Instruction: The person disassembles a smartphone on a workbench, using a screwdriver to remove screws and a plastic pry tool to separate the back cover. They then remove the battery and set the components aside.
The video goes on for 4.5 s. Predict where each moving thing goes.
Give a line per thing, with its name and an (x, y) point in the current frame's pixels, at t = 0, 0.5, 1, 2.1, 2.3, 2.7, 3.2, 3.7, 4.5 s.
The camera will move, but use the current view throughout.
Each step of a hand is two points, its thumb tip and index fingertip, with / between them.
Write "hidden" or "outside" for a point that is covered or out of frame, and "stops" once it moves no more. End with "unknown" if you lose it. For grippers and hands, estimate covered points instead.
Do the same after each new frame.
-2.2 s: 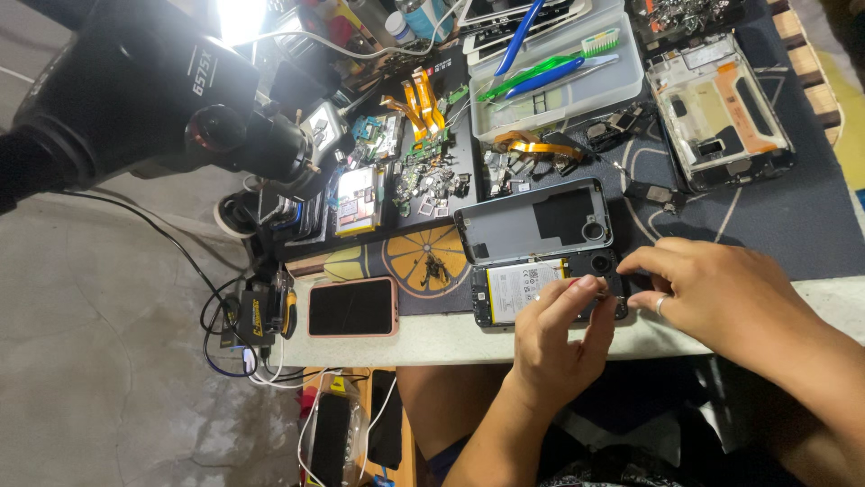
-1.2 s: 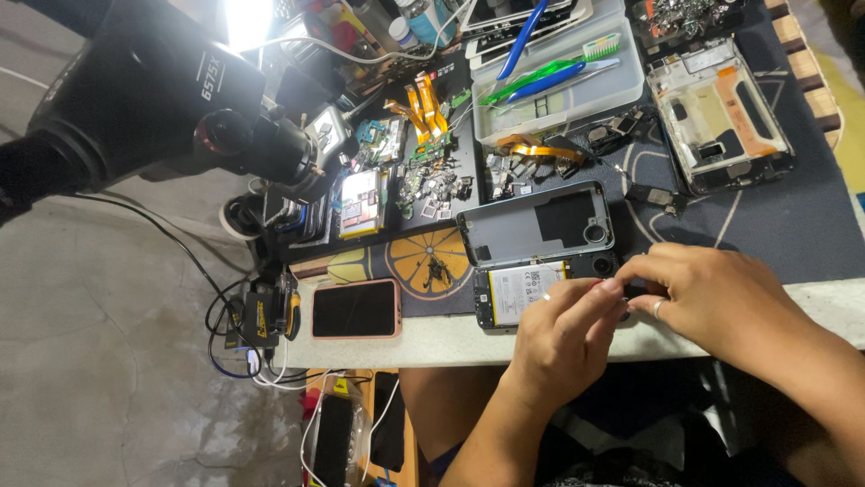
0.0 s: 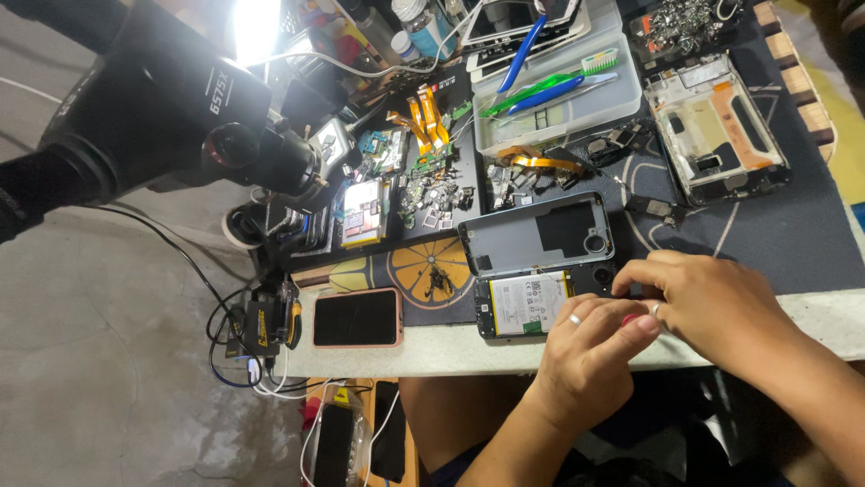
silver precision screwdriver with red cap: (635, 319) (620, 302) (629, 289) (625, 289) (624, 289) (627, 299) (636, 302) (626, 303) (572, 293)
left hand: (629, 327)/(657, 313) (647, 304)/(642, 288) (632, 305)/(623, 277) (643, 310)/(640, 284) (628, 303)/(615, 273) (635, 312)/(624, 279) (647, 316)/(635, 284) (635, 315)/(625, 285) (596, 297)/(546, 283)

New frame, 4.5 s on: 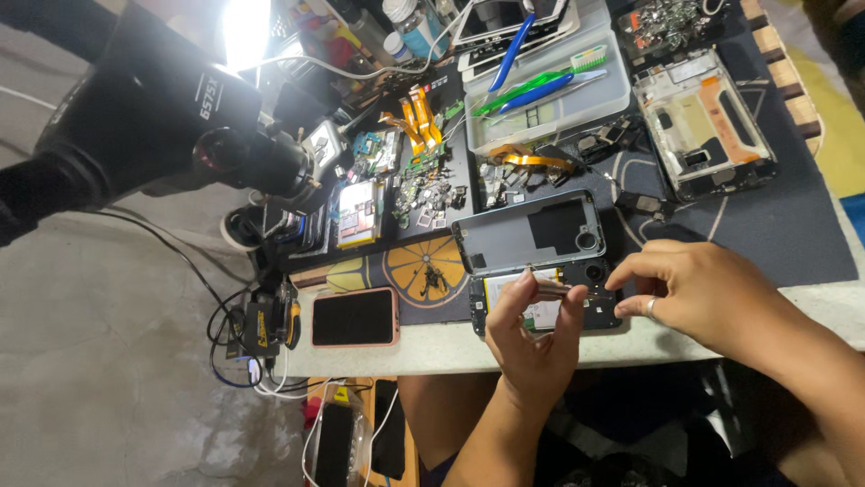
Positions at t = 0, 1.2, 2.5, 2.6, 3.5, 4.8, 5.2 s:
silver precision screwdriver with red cap: (553, 287) (537, 284) (543, 317) (544, 318) (538, 318) (552, 320) (553, 312)
left hand: (577, 291)/(526, 277) (546, 292)/(496, 266) (546, 320)/(526, 307) (546, 321)/(527, 308) (545, 318)/(523, 307) (571, 322)/(549, 303) (562, 326)/(544, 304)
right hand: (609, 311)/(615, 289) (613, 276)/(607, 271) (589, 333)/(578, 302) stops

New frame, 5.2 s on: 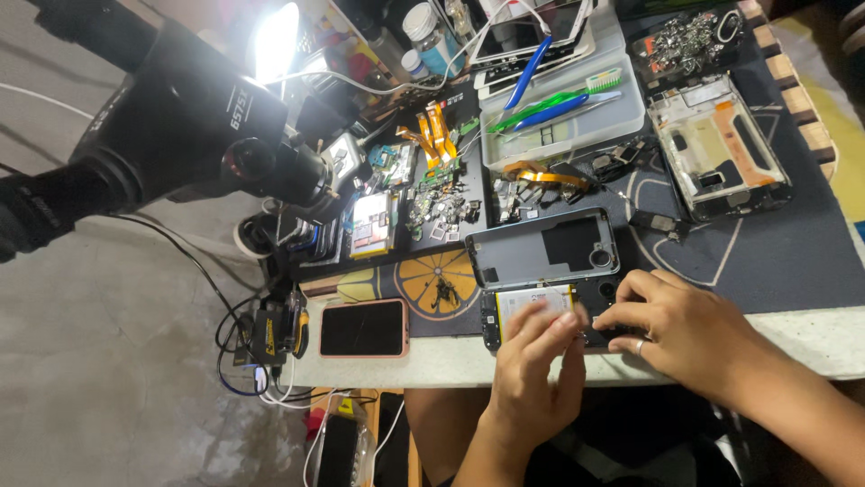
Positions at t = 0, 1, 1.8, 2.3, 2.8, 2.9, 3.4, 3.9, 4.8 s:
silver precision screwdriver with red cap: (576, 326) (580, 331) (558, 330) (553, 332) (548, 326) (548, 324) (545, 316) (602, 328) (617, 337)
left hand: (583, 341)/(569, 317) (595, 335)/(573, 311) (578, 330)/(545, 313) (574, 332)/(527, 320) (569, 330)/(518, 318) (572, 329)/(520, 317) (571, 326)/(508, 298) (610, 332)/(582, 321) (616, 342)/(604, 328)
right hand: (606, 351)/(598, 317) (601, 349)/(596, 321) (604, 349)/(595, 317) (594, 350)/(589, 318) (600, 332)/(596, 315) (597, 335)/(594, 318) (605, 336)/(605, 328) (629, 340)/(617, 320) (627, 340)/(619, 319)

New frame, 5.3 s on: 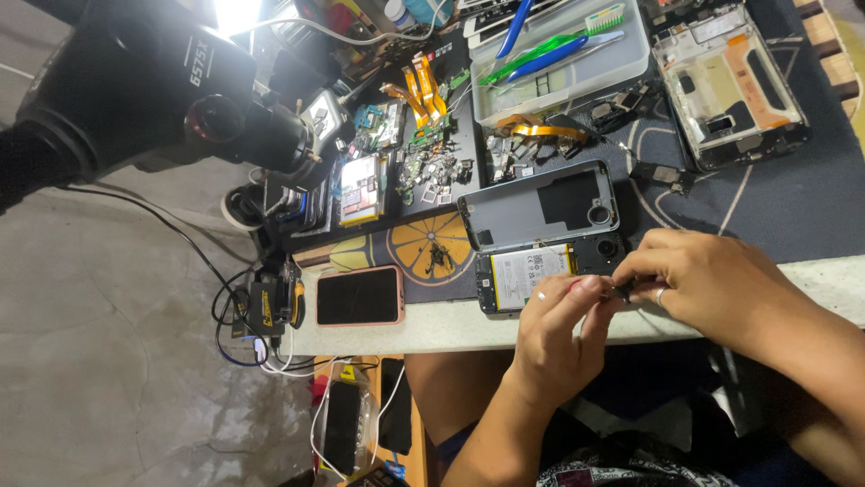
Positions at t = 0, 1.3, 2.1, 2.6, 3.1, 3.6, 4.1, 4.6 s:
left hand: (612, 296)/(591, 278) (611, 297)/(591, 284) (613, 294)/(587, 279) (613, 299)/(585, 282) (615, 298)/(587, 285) (620, 314)/(616, 302) (632, 306)/(625, 289) (610, 307)/(613, 288)
right hand: (627, 300)/(618, 277) (639, 292)/(630, 297) (630, 301)/(622, 282) (631, 299)/(622, 270) (631, 299)/(629, 276) (629, 298)/(623, 270) stops

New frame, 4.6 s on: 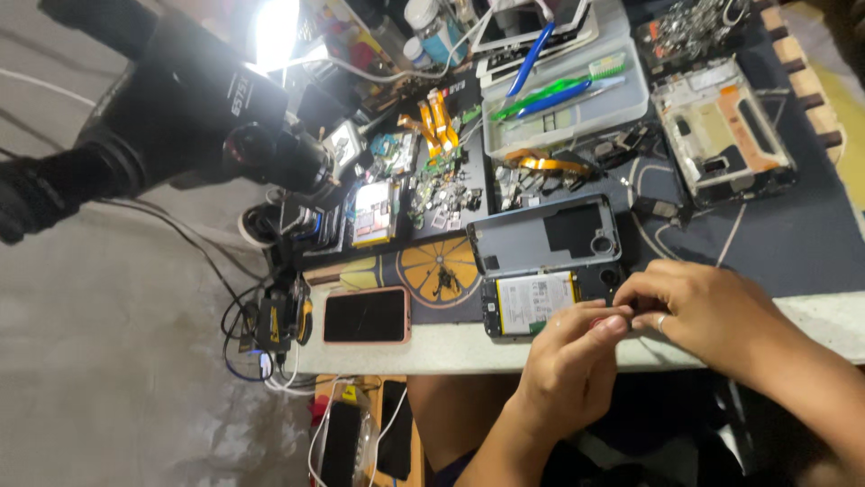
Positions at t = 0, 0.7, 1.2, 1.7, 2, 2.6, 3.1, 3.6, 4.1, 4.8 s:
silver precision screwdriver with red cap: hidden (611, 319) (611, 322) (610, 319) (608, 315) (582, 317) (560, 301) (496, 285) (490, 290) (499, 291)
left hand: (614, 336)/(617, 317) (613, 339)/(600, 306) (620, 336)/(603, 310) (625, 336)/(603, 310) (611, 334)/(592, 304) (602, 321)/(564, 304) (580, 306)/(529, 287) (490, 282)/(441, 265) (476, 286)/(439, 270) (488, 286)/(449, 270)
right hand: (625, 324)/(620, 300) (636, 320)/(632, 287) (635, 319)/(635, 285) (631, 329)/(626, 303) (628, 338)/(626, 315) (624, 335)/(626, 318) (601, 319)/(613, 302) (600, 329)/(609, 303) (608, 350)/(587, 309) (617, 335)/(608, 315)

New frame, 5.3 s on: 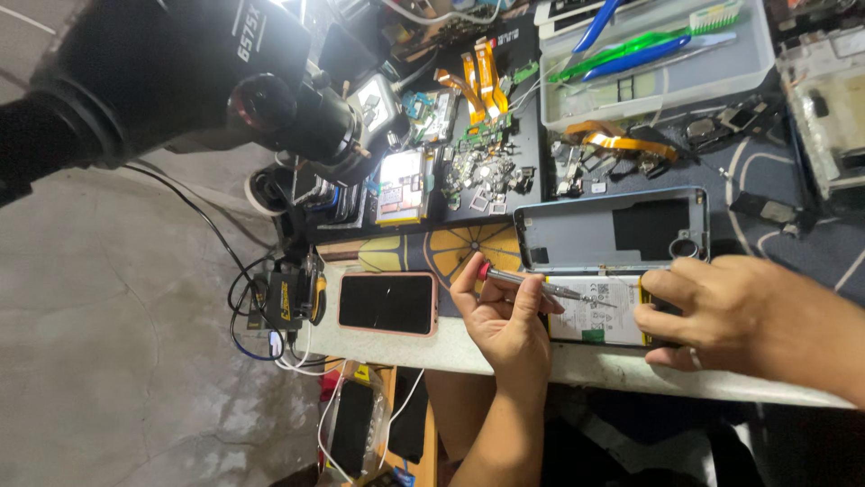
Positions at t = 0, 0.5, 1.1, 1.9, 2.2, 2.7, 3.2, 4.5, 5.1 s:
black plastic motherboard cover: (664, 307) (668, 293) (669, 292) (694, 267) (677, 273) (669, 260) (682, 253) (726, 226) (778, 292)
right hand: (656, 354)/(656, 314) (664, 354)/(639, 294) (664, 350)/(646, 296) (726, 251)/(712, 225) (734, 261)/(711, 244) (722, 249)/(712, 241) (718, 272)/(722, 208) (769, 228)/(760, 202) (818, 298)/(830, 274)

